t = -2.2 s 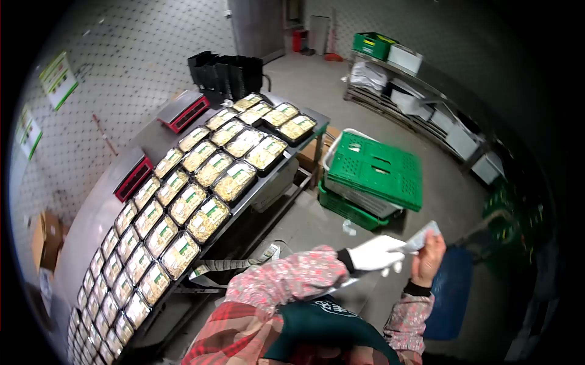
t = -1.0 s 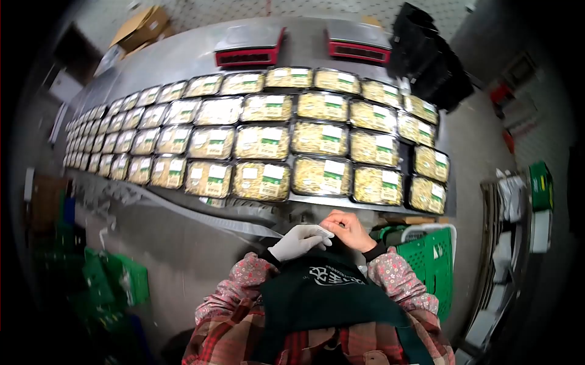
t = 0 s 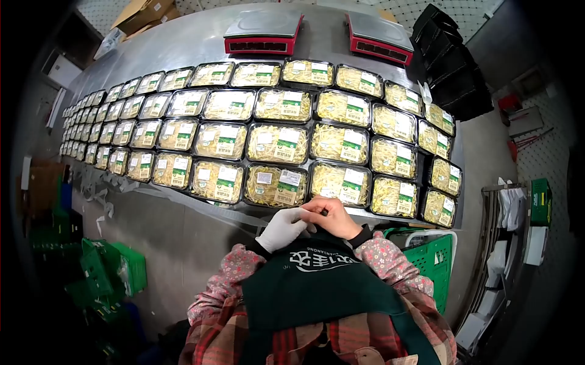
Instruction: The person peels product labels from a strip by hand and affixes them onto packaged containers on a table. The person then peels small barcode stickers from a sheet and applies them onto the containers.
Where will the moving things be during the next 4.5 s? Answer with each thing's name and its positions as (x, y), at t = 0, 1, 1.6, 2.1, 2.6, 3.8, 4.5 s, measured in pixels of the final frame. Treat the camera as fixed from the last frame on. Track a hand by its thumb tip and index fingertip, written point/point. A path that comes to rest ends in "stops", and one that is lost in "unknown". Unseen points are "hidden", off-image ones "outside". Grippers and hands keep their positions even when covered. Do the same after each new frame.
long sticker backing strip: (302, 215) (303, 208) (298, 193) (291, 182) (298, 185) (287, 144) (325, 134)
small white barcode sticker: hidden hidden hidden (298, 185) (331, 133) stops
left hand: (308, 221)/(314, 220) (306, 215)/(312, 217) (299, 195)/(302, 190) (299, 182)/(293, 170) (306, 179)/(308, 179) (300, 126)/(295, 131) (336, 133)/(334, 134)
right hand: (306, 213)/(303, 211) (326, 187)/(328, 180) (307, 194)/(306, 185) (302, 188)/(301, 186) (331, 132)/(334, 134) (343, 99)/(354, 103) (350, 69)/(351, 70)

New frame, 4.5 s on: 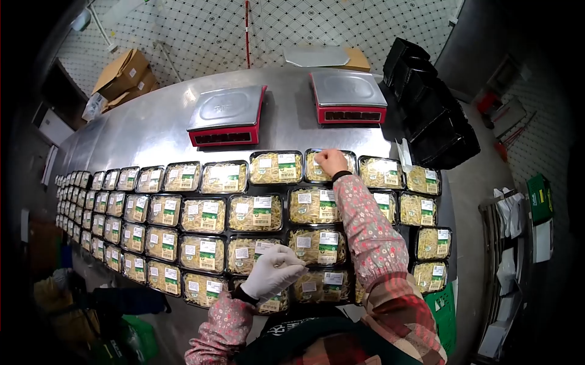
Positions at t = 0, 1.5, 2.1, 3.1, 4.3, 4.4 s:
long sticker backing strip: (291, 272) (333, 265) (327, 269) (323, 270) (312, 272) (313, 272)
small white barcode sticker: hidden hidden (370, 204) (354, 206) (362, 204) (362, 204)
left hand: (301, 269)/(300, 269) (339, 246)/(334, 254) (331, 274)/(326, 277) (325, 273)/(328, 267) (312, 275)/(314, 270) (313, 274)/(315, 268)
right hand: (318, 156)/(319, 156) (370, 192)/(368, 194) (377, 205)/(376, 207) (361, 214)/(361, 209) (366, 201)/(369, 202) (367, 204)/(371, 204)

